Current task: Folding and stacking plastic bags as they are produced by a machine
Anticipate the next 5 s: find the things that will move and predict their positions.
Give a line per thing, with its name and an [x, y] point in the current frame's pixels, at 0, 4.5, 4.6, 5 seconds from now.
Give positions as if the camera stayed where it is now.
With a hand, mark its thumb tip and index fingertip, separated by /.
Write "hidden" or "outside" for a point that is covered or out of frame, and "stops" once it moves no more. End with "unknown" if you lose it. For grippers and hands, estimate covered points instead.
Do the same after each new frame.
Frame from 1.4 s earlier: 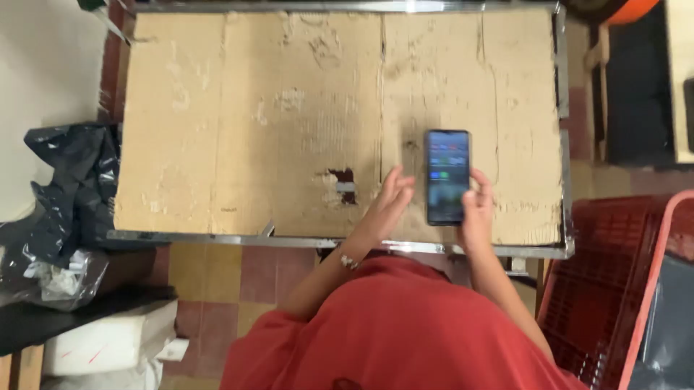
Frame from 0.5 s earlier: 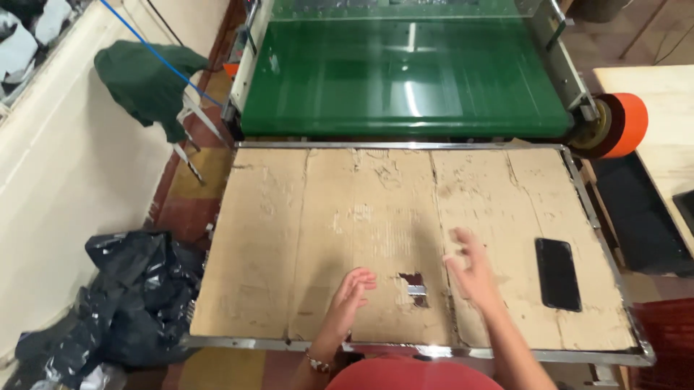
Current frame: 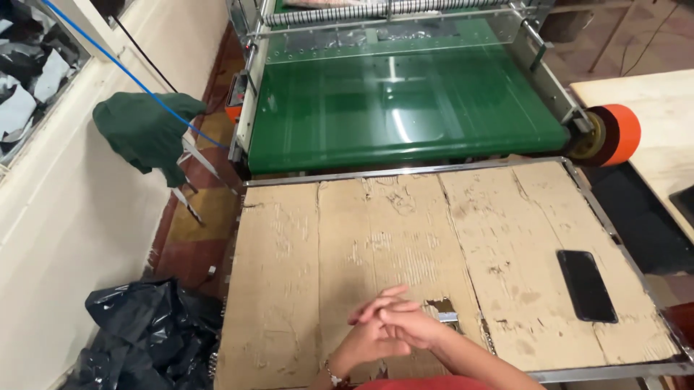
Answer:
left hand: [413, 344]/[421, 303] [369, 366]/[363, 366] [349, 313]/[341, 359] [415, 195]/[420, 185]

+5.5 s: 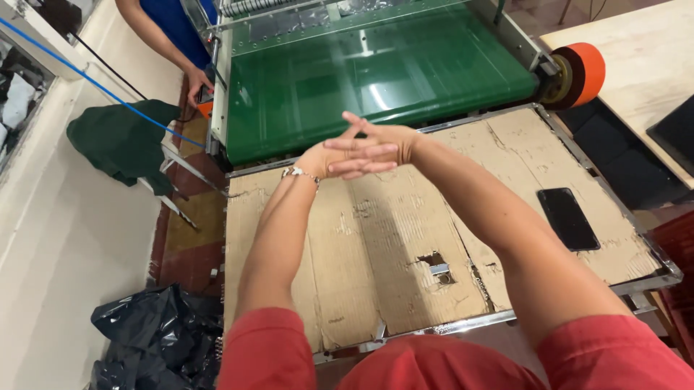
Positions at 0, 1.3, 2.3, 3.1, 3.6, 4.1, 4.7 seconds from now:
left hand: [356, 145]/[387, 149] [408, 75]/[431, 94] [403, 241]/[395, 210] [347, 251]/[337, 237] stops
right hand: [365, 165]/[336, 180] [367, 125]/[329, 94] [385, 217]/[361, 228] [460, 227]/[477, 204] stops

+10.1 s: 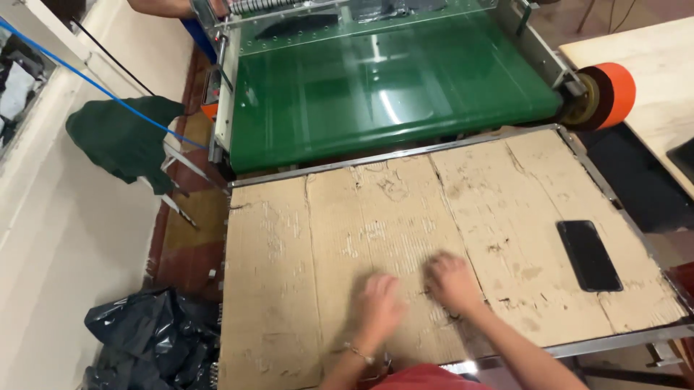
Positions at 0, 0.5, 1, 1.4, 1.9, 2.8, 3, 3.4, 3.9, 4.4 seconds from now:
left hand: [402, 299]/[399, 280] [471, 346]/[454, 347] [446, 351]/[440, 290] [449, 336]/[429, 286] [441, 323]/[439, 286] [433, 338]/[424, 286] [440, 339]/[418, 284] [451, 333]/[424, 281] [429, 326]/[436, 288] [389, 287]/[385, 274]
right hand: [434, 282]/[428, 272] [381, 322]/[375, 325] [412, 308]/[391, 307] [428, 283]/[420, 260] [411, 304]/[388, 297] [404, 298]/[402, 310] [400, 302]/[396, 284] [410, 305]/[411, 273] [410, 309]/[394, 290] [451, 272]/[469, 245]

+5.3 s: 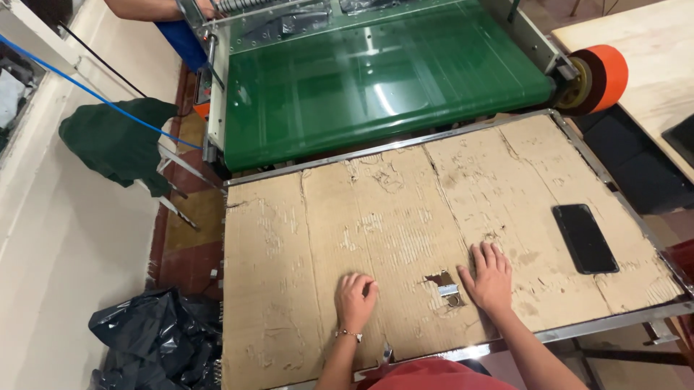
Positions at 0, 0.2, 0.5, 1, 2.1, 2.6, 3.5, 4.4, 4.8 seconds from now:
black plastic bag: hidden hidden hidden hidden [307, 80] [304, 129] [312, 227] [317, 238] [318, 255]
black plastic bag: hidden hidden hidden hidden [431, 61] [452, 115] [465, 177] stops
left hand: [373, 283]/[372, 285] [373, 283]/[372, 285] [374, 283]/[373, 287] [374, 279]/[373, 282] [308, 155]/[319, 160] [306, 227]/[305, 230] [349, 220]/[326, 202] [301, 313]/[263, 307] [302, 345]/[272, 329]
right hand: [460, 267]/[474, 245] [460, 267]/[474, 245] [460, 267]/[474, 245] [463, 264]/[475, 245] [447, 121]/[433, 130] [454, 219]/[450, 225] [389, 292]/[398, 261] [390, 299]/[400, 268] [393, 309]/[393, 287]

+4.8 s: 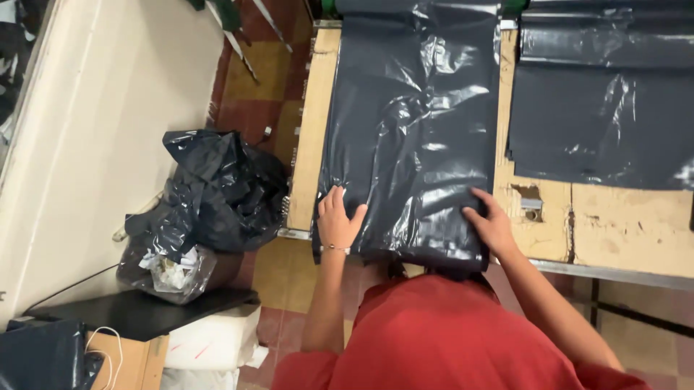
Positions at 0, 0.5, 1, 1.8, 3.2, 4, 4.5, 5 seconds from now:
black plastic bag: [410, 130] [429, 160] [436, 148] [420, 125] [431, 171] [422, 182] [430, 178] [428, 179]
left hand: [367, 212]/[342, 189] [306, 261]/[316, 249] [311, 152]/[318, 159] [412, 119]/[401, 96] [353, 199]/[336, 172] [351, 217]/[355, 203] [358, 168]/[360, 159] [356, 223]/[356, 199]
right hand: [465, 207]/[473, 187] [541, 202]/[527, 184] [583, 187]/[569, 188] [461, 93]/[496, 68] [521, 187]/[507, 172] [507, 212]/[519, 212] [420, 225]/[403, 214] [499, 203]/[510, 172]

